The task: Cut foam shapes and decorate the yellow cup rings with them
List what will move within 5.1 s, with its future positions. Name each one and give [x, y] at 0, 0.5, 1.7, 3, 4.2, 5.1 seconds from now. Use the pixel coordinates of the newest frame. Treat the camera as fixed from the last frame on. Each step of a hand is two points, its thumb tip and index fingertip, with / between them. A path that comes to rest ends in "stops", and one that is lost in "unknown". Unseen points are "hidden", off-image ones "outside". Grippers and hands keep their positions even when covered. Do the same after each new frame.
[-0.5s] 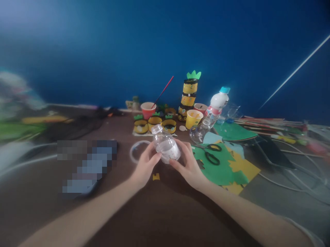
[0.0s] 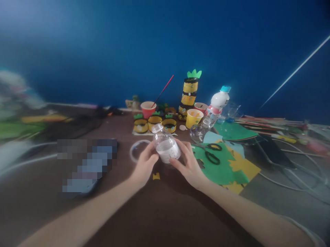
white bottle label: [169, 151] [169, 150] [173, 146] [173, 146] [173, 147] [172, 150]
left hand: [159, 155]/[163, 139] [162, 152]/[162, 139] [162, 150]/[162, 154] [163, 151]/[162, 155] [163, 153]/[162, 155] [164, 153]/[160, 158]
right hand: [171, 159]/[173, 139] [170, 160]/[174, 139] [175, 156]/[179, 138] [173, 157]/[178, 139] [175, 158]/[178, 140] [176, 154]/[175, 141]

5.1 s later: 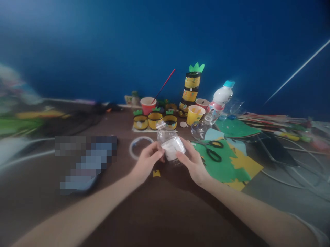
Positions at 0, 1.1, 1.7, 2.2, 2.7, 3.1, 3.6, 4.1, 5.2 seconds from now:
small clear uncapped plastic bottle: [170, 142] [168, 144] [168, 143] [168, 143] [173, 141] [171, 142] [170, 143] [171, 142] [174, 137]
left hand: [164, 150]/[161, 155] [161, 153]/[159, 157] [163, 151]/[160, 157] [161, 154]/[159, 157] [165, 148]/[164, 149] [167, 150]/[166, 152] [167, 149]/[167, 151] [166, 149]/[164, 152] [165, 153]/[164, 155]
right hand: [177, 152]/[176, 138] [173, 157]/[175, 136] [174, 156]/[175, 135] [174, 157]/[175, 136] [178, 152]/[181, 135] [180, 153]/[179, 138] unknown

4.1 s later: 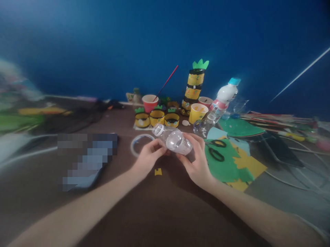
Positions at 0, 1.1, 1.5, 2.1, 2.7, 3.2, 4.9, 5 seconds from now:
small clear uncapped plastic bottle: [174, 141] [177, 135] [181, 136] [170, 138] [165, 140] [166, 138] [162, 138] [162, 137]
white bottle label: [177, 143] [178, 140] [177, 142] [177, 145] [184, 157] [194, 155] hidden hidden
left hand: [168, 148]/[166, 150] [167, 152]/[166, 153] [161, 148]/[161, 150] [173, 153]/[166, 132] [174, 155]/[166, 133] [173, 153]/[165, 131] [171, 149]/[158, 128] [170, 150]/[157, 128]
right hand: [181, 152]/[183, 135] [188, 141]/[184, 132] [194, 137]/[186, 136] [185, 145]/[183, 138] [182, 162]/[182, 165] [192, 147]/[191, 151] [268, 122]/[262, 124] [248, 125]/[243, 128]

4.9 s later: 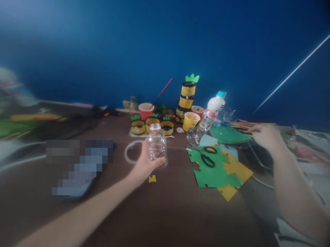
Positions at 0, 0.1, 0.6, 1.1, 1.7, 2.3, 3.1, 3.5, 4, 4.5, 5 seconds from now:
small clear uncapped plastic bottle: [157, 145] [157, 145] [160, 143] [159, 141] [156, 142] [162, 145] [164, 148] [166, 151] stops
black-handled scissors: [203, 154] [203, 154] [203, 153] [202, 149] [186, 150] [186, 161] [191, 163] [193, 165] stops
left hand: [165, 156]/[154, 136] [164, 157]/[153, 136] [164, 153]/[158, 141] [160, 151]/[157, 141] [154, 148]/[158, 141] [164, 151]/[164, 145] [166, 153]/[165, 150] [168, 156]/[167, 153] stops
right hand: [252, 131]/[247, 133] [235, 134]/[232, 136] [213, 158]/[207, 152] [214, 154]/[206, 148] [189, 158]/[185, 148] [180, 169]/[176, 156] [184, 169]/[180, 159] [186, 173]/[182, 166] [188, 170]/[186, 168] [192, 171]/[189, 171] [193, 171]/[191, 173]

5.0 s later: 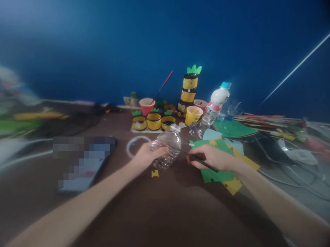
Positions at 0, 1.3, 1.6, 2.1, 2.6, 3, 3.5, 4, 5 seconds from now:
small clear uncapped plastic bottle: [167, 147] [167, 145] [161, 137] [160, 137] [164, 140] [160, 137] [160, 138] [161, 139] [169, 147]
black-handled scissors: [197, 159] [198, 158] [203, 152] [201, 152] [198, 156] [201, 152] [202, 152] [203, 154] [201, 160]
left hand: [168, 149]/[169, 149] [167, 146]/[168, 144] [157, 136]/[165, 139] [156, 142]/[165, 139] [165, 148]/[169, 141] [160, 143]/[166, 139] [160, 145]/[166, 139] [161, 145]/[167, 140] [169, 157]/[173, 150]
right hand: [196, 165]/[194, 167] [193, 164]/[190, 163] [198, 158]/[193, 156] [199, 158]/[190, 153] [198, 162]/[188, 157] [200, 158]/[192, 156] [201, 159]/[193, 156] [202, 159]/[193, 156] [195, 167]/[187, 164]

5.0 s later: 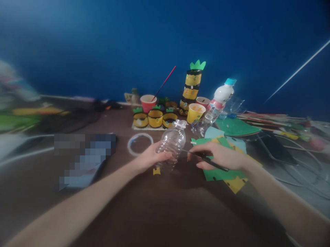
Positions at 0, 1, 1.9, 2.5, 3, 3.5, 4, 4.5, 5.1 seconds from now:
small clear uncapped plastic bottle: [172, 145] [174, 147] [174, 147] [174, 146] [174, 146] [173, 143] [169, 144] [171, 151] [172, 153]
left hand: [171, 154]/[176, 147] [175, 153]/[176, 155] [175, 153]/[176, 154] [178, 155]/[175, 150] [179, 154]/[175, 149] [178, 153]/[172, 148] [163, 139]/[177, 145] [171, 150]/[181, 154] [174, 153]/[179, 160]
right hand: [198, 165]/[190, 162] [196, 163]/[191, 165] [196, 162]/[194, 166] [196, 164]/[196, 167] [196, 163]/[197, 167] [197, 161]/[197, 165] [196, 160]/[196, 164] [194, 167]/[193, 168] [194, 169]/[195, 168]

